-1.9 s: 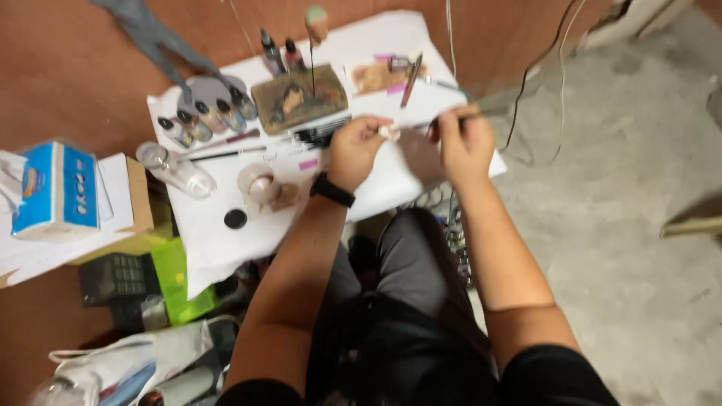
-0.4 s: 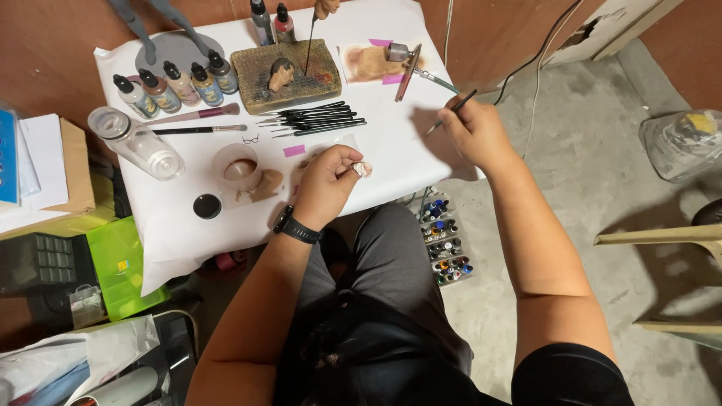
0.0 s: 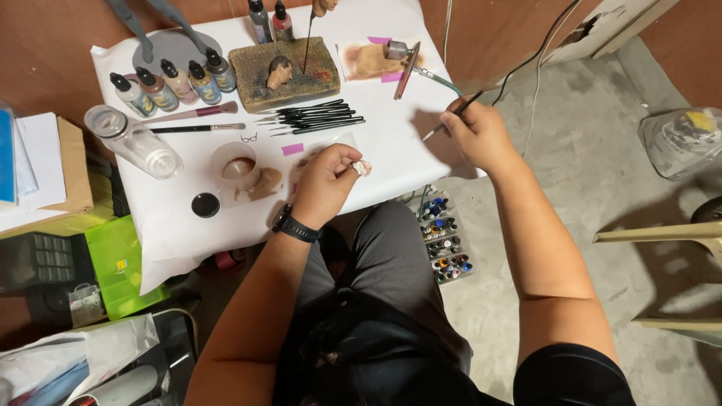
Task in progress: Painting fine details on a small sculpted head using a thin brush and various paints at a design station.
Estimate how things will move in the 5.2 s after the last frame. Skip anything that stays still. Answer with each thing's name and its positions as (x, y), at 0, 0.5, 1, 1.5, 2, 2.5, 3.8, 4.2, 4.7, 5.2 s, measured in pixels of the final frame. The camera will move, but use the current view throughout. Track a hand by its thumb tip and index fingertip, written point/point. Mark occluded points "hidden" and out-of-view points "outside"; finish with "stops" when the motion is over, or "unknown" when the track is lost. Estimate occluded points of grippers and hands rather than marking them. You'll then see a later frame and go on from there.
black-handled paintbrush: (452, 116) (472, 108) (464, 113) (448, 109) (451, 109) (454, 113) (490, 120) (484, 123) (476, 102) (495, 104)
right hand: (445, 114)/(447, 123) (469, 105)/(461, 106) (455, 115)/(453, 117) (439, 108)/(441, 113) (441, 109)/(444, 122) (444, 109)/(443, 121) (482, 119)/(475, 120) (478, 120)/(473, 127) (471, 99)/(476, 114) (489, 96)/(490, 113)

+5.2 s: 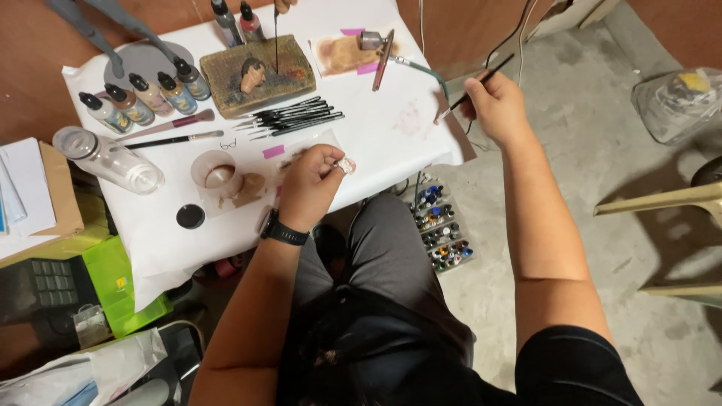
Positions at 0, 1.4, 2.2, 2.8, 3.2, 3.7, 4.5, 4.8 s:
black-handled paintbrush: (475, 88) (466, 115) (467, 116) (459, 116) (456, 115) (456, 110) (449, 111) (466, 99)
small sculpted head: (346, 166) hidden (344, 85) stops
small translucent plastic cup: (214, 173) hidden (217, 176) (242, 173) (247, 173) stops
left hand: (339, 167)/(343, 160) (342, 86)/(344, 93) (229, 192)/(196, 173) (244, 186)/(216, 155) (250, 188)/(223, 160) (255, 190)/(221, 160) (255, 186)/(232, 163) (255, 186)/(230, 165)
right hand: (469, 81)/(471, 97) (459, 114)/(457, 117) (464, 111)/(463, 121) (452, 113)/(455, 120) (452, 114)/(451, 116) (449, 110)/(448, 112) (444, 112)/(443, 110) (462, 94)/(460, 101)

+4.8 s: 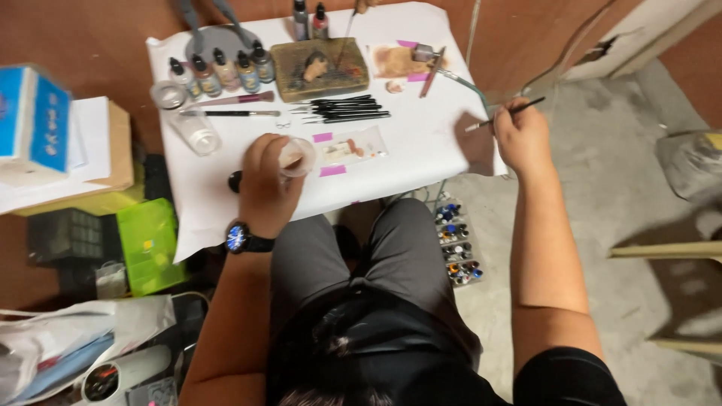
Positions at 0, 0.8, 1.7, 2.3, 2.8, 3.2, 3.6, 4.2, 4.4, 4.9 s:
black-handled paintbrush: (504, 114) (501, 111) (498, 100) (520, 108) (520, 94) (524, 89) (513, 85) (499, 94) stops
right hand: (502, 108)/(498, 115) (497, 107)/(498, 119) (494, 97)/(493, 113) (521, 100)/(513, 115) (521, 81)/(526, 99) (525, 81)/(526, 102) (504, 88)/(504, 101) (490, 92)/(495, 109) stops

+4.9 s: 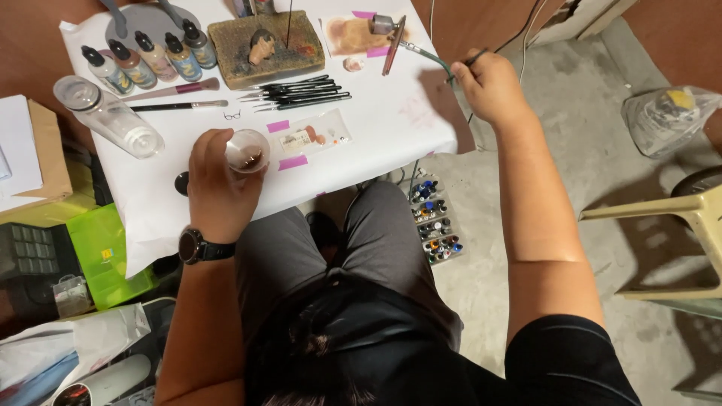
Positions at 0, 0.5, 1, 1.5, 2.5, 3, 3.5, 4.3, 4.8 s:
black-handled paintbrush: (465, 67) (496, 93) (501, 102) (407, 210) (375, 228) (376, 226) (380, 231) (199, 159) (208, 158)
small translucent plastic cup: (247, 152) (247, 152) (242, 155) (241, 155) outside outside (335, 1) stops
tall clear bottle: (108, 117) (108, 117) (108, 117) (108, 117) (108, 117) (108, 117) (108, 117) (111, 119) (189, 223)
round black bottle cap: (182, 183) (182, 183) (182, 183) (182, 183) (182, 183) (182, 183) (182, 183) (188, 183) (187, 204)
left hand: (258, 165)/(230, 136) (259, 167)/(229, 132) (259, 160)/(227, 137) (259, 166)/(221, 137) (366, 12)/outside (366, 23)/outside (315, 172)/(333, 167) (153, 133)/(99, 104) (225, 238)/(195, 193)
right hand: (457, 64)/(467, 80) (495, 90)/(485, 93) (510, 93)/(511, 98) (417, 208)/(405, 207) (385, 223)/(378, 226) (387, 220)/(381, 223) (391, 223)/(381, 226) (190, 199)/(191, 178) (191, 222)/(193, 193)

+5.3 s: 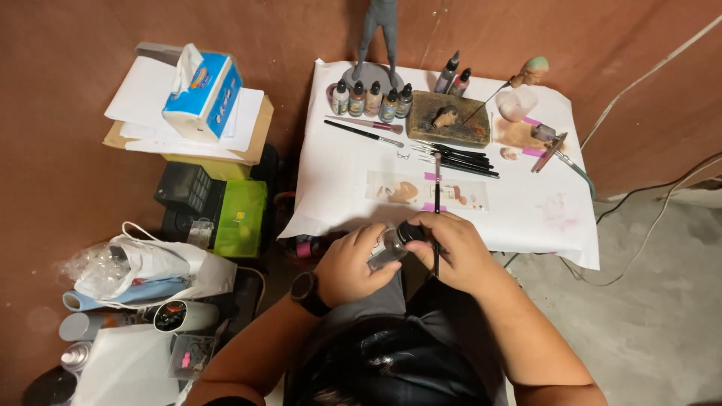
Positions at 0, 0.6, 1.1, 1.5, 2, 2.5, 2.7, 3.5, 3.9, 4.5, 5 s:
black-handled paintbrush: (437, 214) (452, 231) (493, 246) (460, 303) (455, 293) (461, 288) (464, 290) (425, 298) (404, 301) (418, 293) (415, 294)
tall clear bottle: (387, 247) (409, 247) (434, 248) (444, 43) (427, 50) hidden hidden hidden hidden hidden hidden
round black bottle cap: (411, 233) (432, 241) (464, 248) (452, 22) (432, 33) hidden hidden hidden hidden hidden hidden
left hand: (401, 262)/(387, 224) (420, 258)/(408, 227) (451, 269)/(449, 227) (457, 54)/(447, 22) (425, 58)/(422, 39) (458, 72)/(451, 77) (351, 138)/(343, 152) (337, 320)/(344, 316) (345, 291)/(348, 288) (368, 277)/(364, 276) (372, 278)/(367, 277)
right hand: (408, 245)/(411, 222) (421, 241)/(435, 232) (463, 261)/(469, 227) (469, 308)/(443, 298) (466, 289)/(442, 291) (468, 283)/(452, 299) (467, 285)/(455, 288) (414, 311)/(404, 305) (397, 301)/(392, 296) (416, 291)/(405, 285) (415, 293)/(405, 288)

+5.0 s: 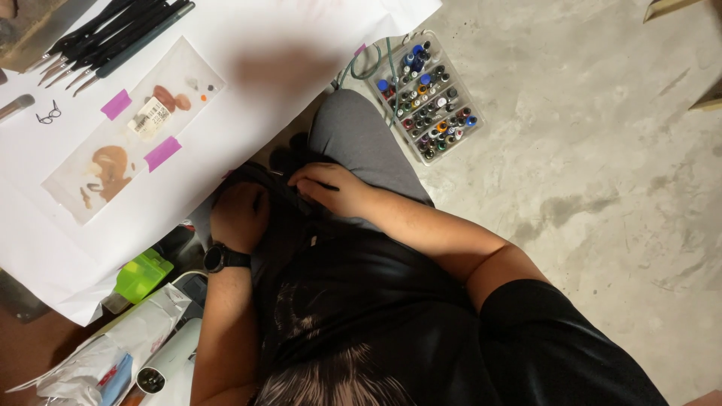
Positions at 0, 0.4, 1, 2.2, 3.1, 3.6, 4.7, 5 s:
black-handled paintbrush: (303, 179) (304, 180) (304, 178) (305, 179) (307, 181) (307, 169) (312, 167) (292, 228)
beige paint dropper bottle: outside outside outside outside outside outside outside (97, 170)
left hand: (265, 189)/(263, 190) (266, 189)/(263, 191) (264, 190)/(262, 191) (263, 188)/(264, 190) (260, 194)/(259, 188) (81, 249)/(99, 230) outside outside
right hand: (300, 180)/(290, 182) (299, 178)/(289, 181) (300, 177)/(287, 180) (299, 180)/(289, 181) (299, 181)/(291, 180) (303, 165)/(290, 172) (309, 168)/(300, 172) (304, 240)/(278, 232)

